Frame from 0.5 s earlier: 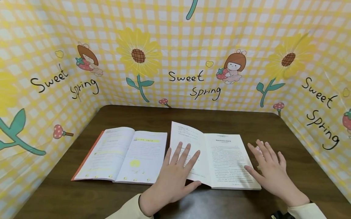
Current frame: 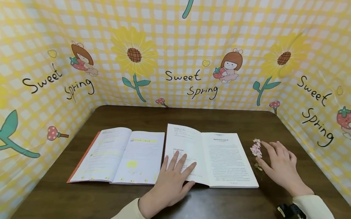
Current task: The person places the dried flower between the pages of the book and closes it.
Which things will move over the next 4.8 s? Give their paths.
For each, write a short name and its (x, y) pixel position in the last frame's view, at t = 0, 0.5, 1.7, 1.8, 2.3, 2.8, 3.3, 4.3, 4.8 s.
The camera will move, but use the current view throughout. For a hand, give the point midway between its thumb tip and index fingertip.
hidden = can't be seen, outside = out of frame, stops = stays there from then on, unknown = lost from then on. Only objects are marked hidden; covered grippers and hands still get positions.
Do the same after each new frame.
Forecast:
pink dried flower sprig: (256, 149) (256, 149) (256, 149) (256, 149) (256, 147) (254, 148) (254, 147) (251, 143) (252, 142)
right hand: (252, 149) (255, 148) (250, 143) (250, 143) (249, 146) (246, 146) (246, 142) stops

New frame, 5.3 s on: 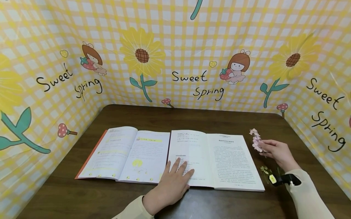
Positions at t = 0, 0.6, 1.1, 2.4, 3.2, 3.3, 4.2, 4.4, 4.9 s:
pink dried flower sprig: (257, 141) (242, 142) (230, 148) (220, 154) (223, 155) stops
right hand: (249, 142) (236, 143) (224, 148) (217, 153) (222, 155) (223, 155) (230, 153) (234, 152) (244, 155)

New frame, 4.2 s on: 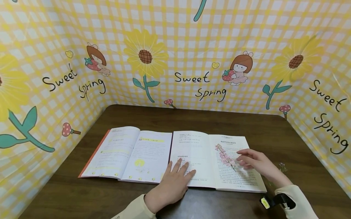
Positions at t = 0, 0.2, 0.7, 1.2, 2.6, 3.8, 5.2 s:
book with magenta cover: (213, 161) (213, 161) (213, 161) (213, 161) (213, 160) (229, 161) (238, 158)
right hand: (232, 154) (236, 153) (246, 156) (252, 162) (255, 166) stops

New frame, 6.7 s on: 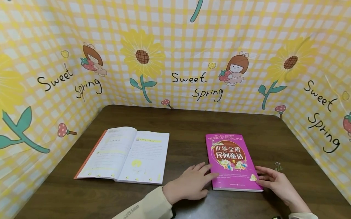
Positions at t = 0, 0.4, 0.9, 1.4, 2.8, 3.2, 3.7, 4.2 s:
purple dried flower with thin green stem: (278, 167) (278, 167) (278, 167) (278, 167) (278, 167) (278, 167) (279, 172) (281, 174)
left hand: (207, 181) (184, 168) (136, 146) (91, 150) (95, 155) stops
right hand: (248, 173) (248, 174) (248, 173) (248, 173) (268, 163) (270, 166) (269, 169) (271, 171)

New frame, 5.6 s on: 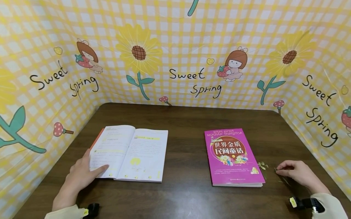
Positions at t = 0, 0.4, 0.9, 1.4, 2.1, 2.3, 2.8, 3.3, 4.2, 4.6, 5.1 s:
purple dried flower with thin green stem: (280, 172) (278, 166) (267, 155) (247, 150) (212, 150) (205, 151) (183, 152) (164, 150) (138, 148) (137, 154) (140, 155)
right hand: (269, 170) (267, 163) (257, 151) (237, 145) (204, 147) (197, 147) (176, 148) (158, 146) (135, 142) (133, 147) (135, 145)

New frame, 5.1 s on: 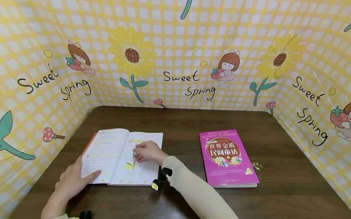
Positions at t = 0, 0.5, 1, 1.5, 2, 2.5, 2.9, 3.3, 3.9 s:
right hand: (129, 148) (134, 149) (139, 148) (145, 142) (166, 142) (190, 148) (208, 149) (228, 147) (245, 153)

